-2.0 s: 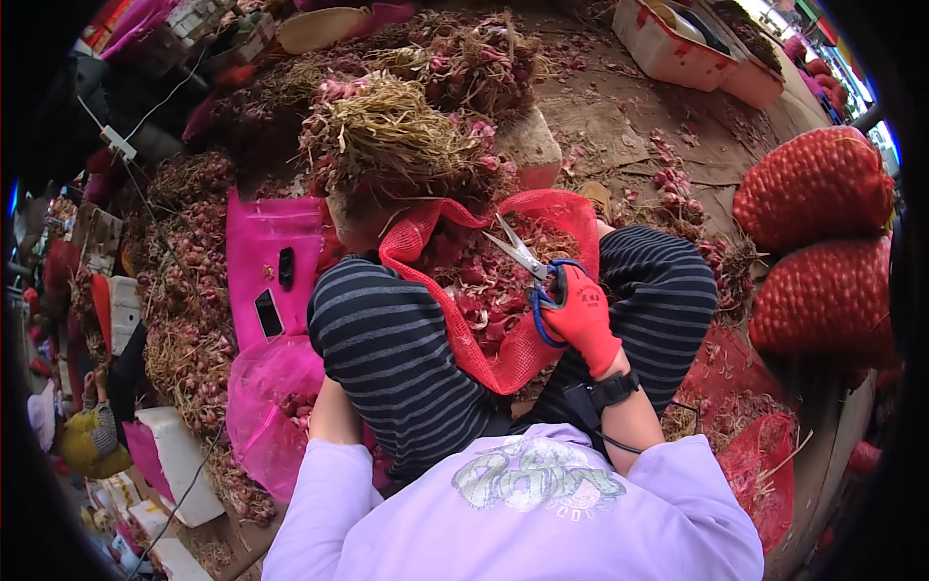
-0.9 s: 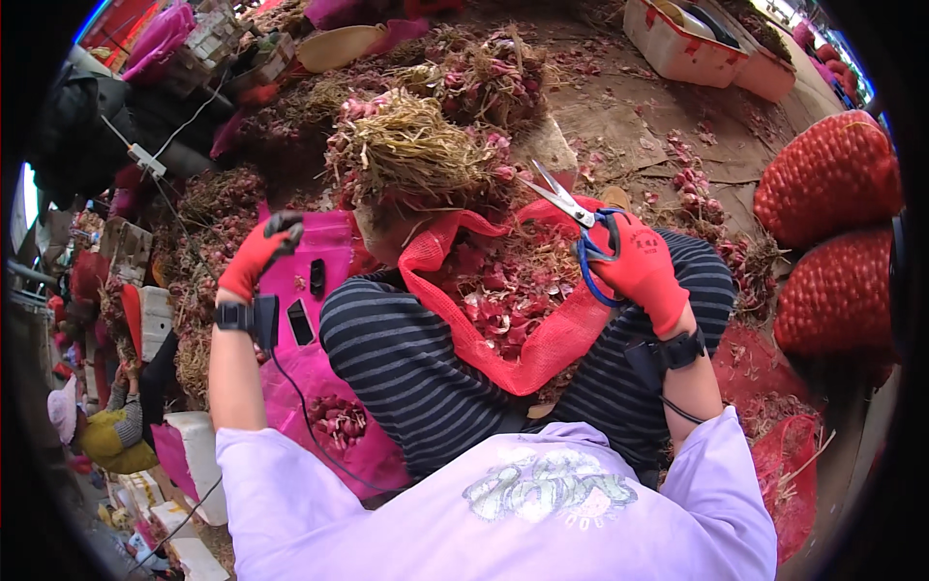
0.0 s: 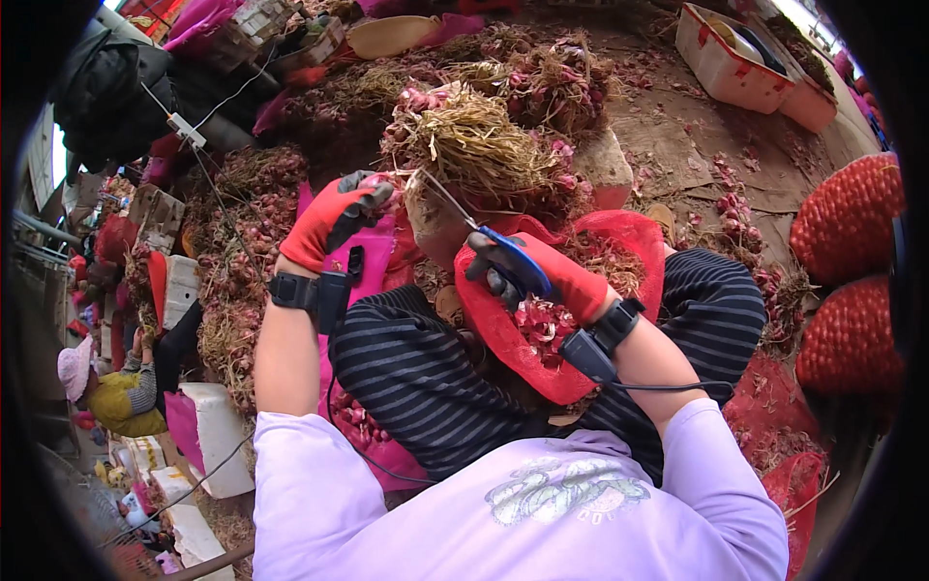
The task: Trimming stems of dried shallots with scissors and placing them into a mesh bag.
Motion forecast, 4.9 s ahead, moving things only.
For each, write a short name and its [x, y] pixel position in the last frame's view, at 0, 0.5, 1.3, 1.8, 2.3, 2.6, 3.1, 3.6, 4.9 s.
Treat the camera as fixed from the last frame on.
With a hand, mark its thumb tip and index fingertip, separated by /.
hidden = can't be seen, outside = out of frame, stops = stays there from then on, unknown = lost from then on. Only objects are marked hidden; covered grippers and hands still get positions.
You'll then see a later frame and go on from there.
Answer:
blue-handled scissors: [476, 228] [453, 227] [665, 256] [623, 272] [599, 291] [613, 281] [613, 281] [641, 264] [626, 271]
small cluster of shallots: [385, 186] [394, 213] [549, 277] [571, 302] [569, 296] [573, 304] [585, 306] [605, 284] [565, 295]
left hand: [374, 180]/[385, 183] [387, 208]/[398, 209] [544, 279]/[553, 277] [567, 305]/[571, 293] [553, 298]/[555, 294] [558, 292]/[561, 292] [565, 301]/[566, 288] [561, 295]/[547, 266] [549, 274]/[565, 284]
right hand: [477, 242]/[479, 271] [446, 236]/[465, 256] [639, 278]/[630, 274] [600, 293]/[591, 289] [576, 311]/[582, 290] [591, 306]/[584, 293] [597, 293]/[588, 289] [620, 281]/[612, 273] [601, 286]/[589, 275]

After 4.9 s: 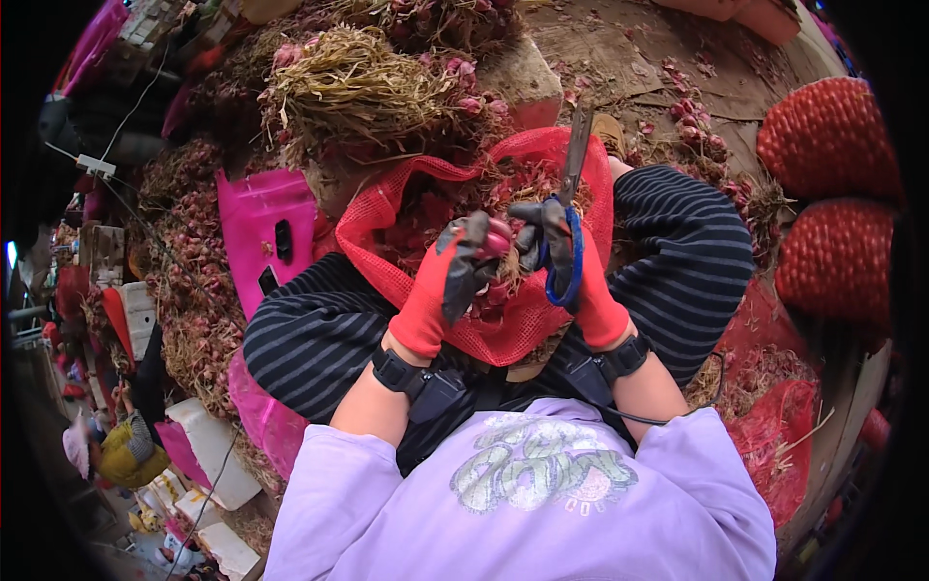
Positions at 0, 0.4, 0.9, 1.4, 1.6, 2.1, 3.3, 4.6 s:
blue-handled scissors: [566, 203] [558, 205] [523, 228] [506, 246] [506, 237] [520, 241] [519, 252] [517, 244]
small cluster of shallots: [495, 240] [502, 251] [436, 207] [458, 223] [458, 212] [438, 209] [444, 209] [444, 218]
left hand: [471, 219]/[494, 227] [492, 238]/[510, 230] [419, 215]/[421, 209] [450, 224]/[463, 211] [429, 209]/[437, 194] [400, 207]/[419, 192] [450, 223]/[434, 180] [453, 244]/[436, 188]
right hand: [535, 226]/[521, 213] [527, 233]/[525, 226] [505, 269]/[524, 230] [505, 275]/[521, 250] [503, 266]/[515, 250] [517, 268]/[534, 249] [512, 277]/[528, 274] [522, 273]/[538, 249]

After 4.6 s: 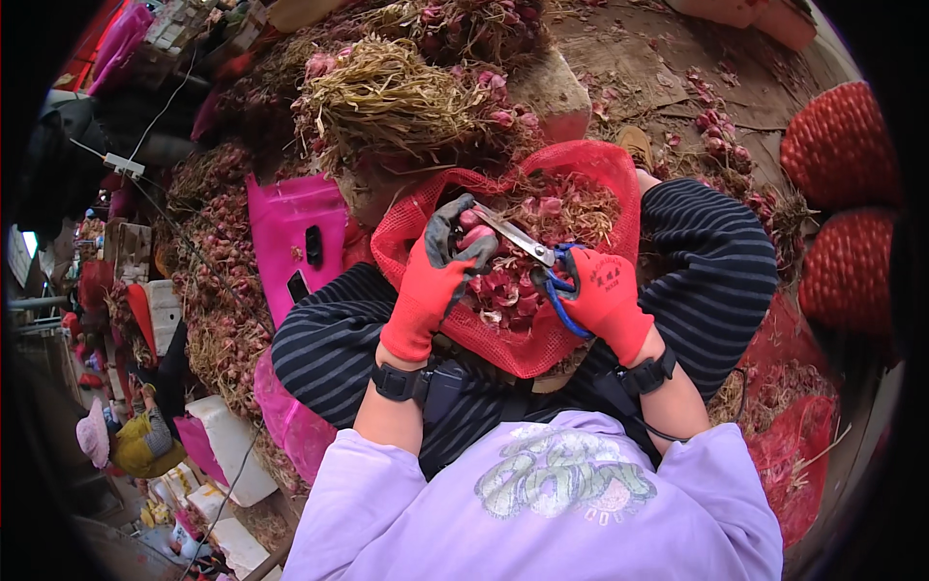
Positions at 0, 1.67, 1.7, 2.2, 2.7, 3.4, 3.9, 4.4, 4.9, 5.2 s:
blue-handled scissors: [546, 256] [564, 246] [565, 244] [533, 175] [590, 126] [598, 136] [582, 138] [572, 137] [547, 162] [540, 167]
small cluster of shallots: [475, 229] [471, 207] [476, 209] [469, 235] hidden hidden hidden hidden hidden hidden
large bundle of dried shallots: [399, 102] [399, 102] [399, 102] [399, 102] [399, 102] [399, 102] [419, 62] [417, 53] stops
left hand: [483, 255]/[467, 200] [489, 247]/[460, 182] [493, 251]/[467, 184] [446, 247]/[451, 207] [300, 413]/[291, 412] [430, 85]/[418, 27] [380, 61]/[351, 28] [331, 42]/[324, 18] [374, 120]/[325, 112] [361, 140]/[331, 116]
right hand: [550, 285]/[566, 261] [548, 274]/[552, 259] [548, 270]/[551, 254] [512, 215]/[507, 216] [569, 141]/[554, 147] [578, 156]/[593, 155] [573, 159]/[585, 150] [565, 170]/[585, 146] [552, 191]/[565, 158] [547, 197]/[563, 164]

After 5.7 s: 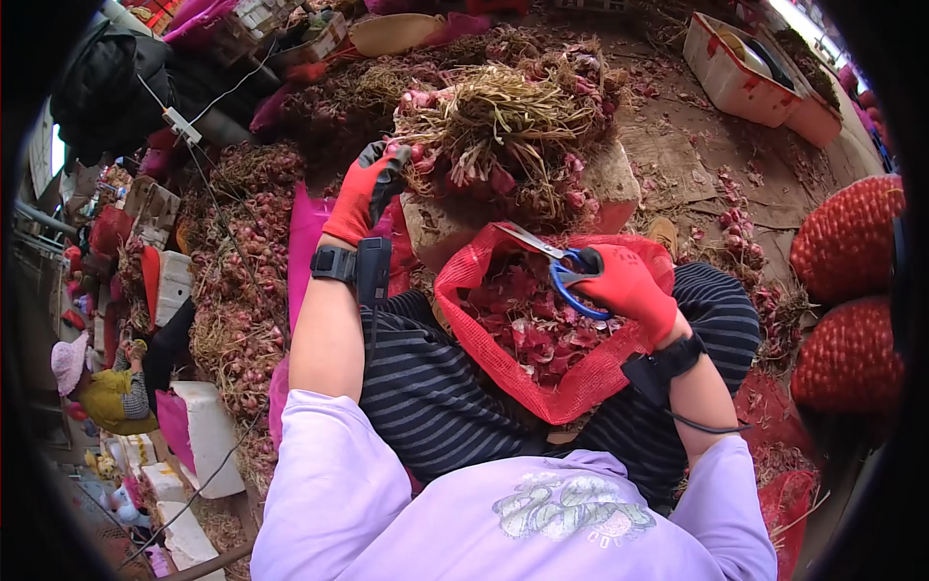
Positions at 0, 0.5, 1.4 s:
blue-handled scissors: [560, 256] [584, 181] [531, 149]
left hand: [405, 155]/[405, 145] [422, 167]/[421, 169] [426, 137]/[415, 130]
right hand: [562, 281]/[583, 277] [589, 238]/[572, 214] [497, 158]/[495, 155]

